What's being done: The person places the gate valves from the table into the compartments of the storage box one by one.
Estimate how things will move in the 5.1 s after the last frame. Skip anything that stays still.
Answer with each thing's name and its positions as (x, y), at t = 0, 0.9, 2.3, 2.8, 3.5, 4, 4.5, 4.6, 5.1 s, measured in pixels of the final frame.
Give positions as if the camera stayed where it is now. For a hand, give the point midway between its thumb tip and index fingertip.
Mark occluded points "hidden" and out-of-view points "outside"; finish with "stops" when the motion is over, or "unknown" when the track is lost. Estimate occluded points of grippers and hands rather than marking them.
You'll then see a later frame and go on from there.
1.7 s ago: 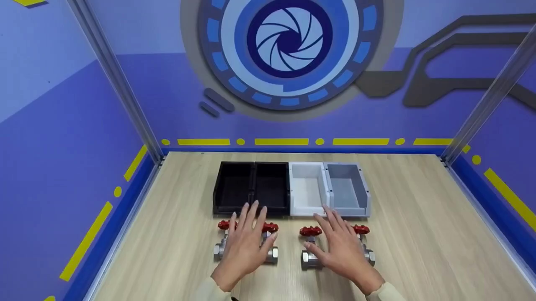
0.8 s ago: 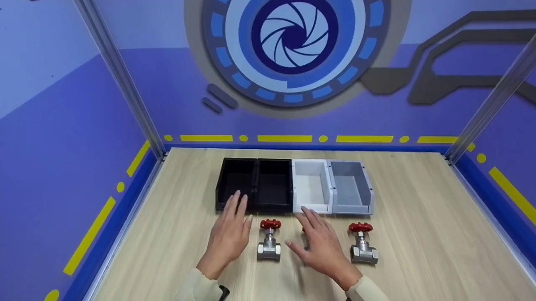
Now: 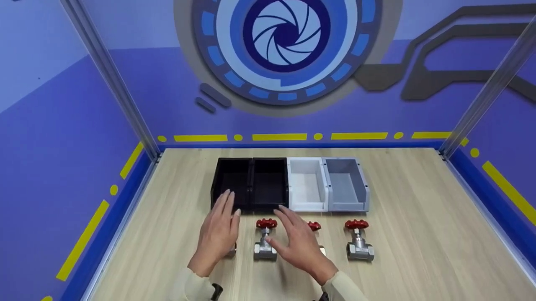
left hand: (240, 205) (233, 200) (224, 195) (222, 195) (218, 196) (216, 197) stops
right hand: (273, 226) (258, 229) (242, 232) (238, 232) (233, 236) (231, 237) stops

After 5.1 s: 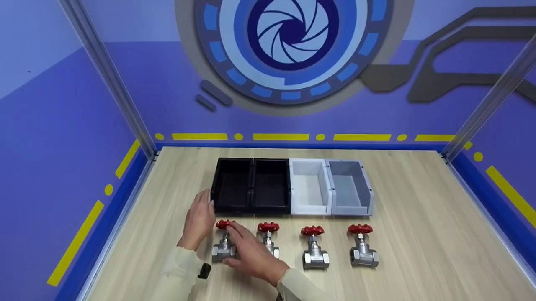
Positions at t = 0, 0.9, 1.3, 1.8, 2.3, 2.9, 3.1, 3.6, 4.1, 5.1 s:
right hand: (229, 244) (229, 245) (232, 245) (230, 241) (230, 241) (232, 249) (233, 252) (236, 255) stops

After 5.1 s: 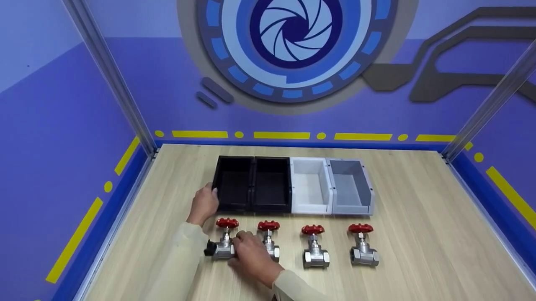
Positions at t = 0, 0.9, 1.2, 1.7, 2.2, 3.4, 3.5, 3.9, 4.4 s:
steel gate valve with red handwheel: (225, 239) (226, 239) (226, 239) (226, 238) (228, 235) (230, 224) (230, 222) (232, 217) (232, 212)
right hand: (235, 255) (235, 254) (234, 253) (234, 252) (234, 247) (237, 234) (237, 234) (239, 231) (239, 226)

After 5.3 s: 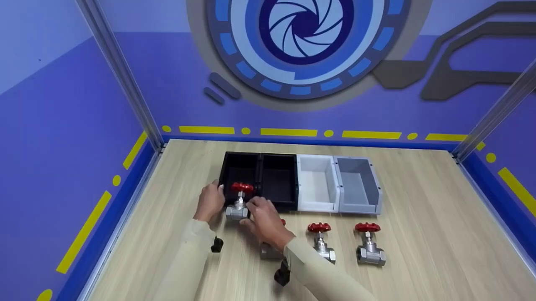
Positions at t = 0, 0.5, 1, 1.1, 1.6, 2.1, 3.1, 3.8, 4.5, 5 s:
steel gate valve with red handwheel: (240, 202) (239, 197) (240, 192) (240, 191) (240, 188) (240, 186) (240, 182) stops
right hand: (246, 216) (246, 211) (247, 206) (247, 205) (247, 203) (248, 200) (248, 194) stops

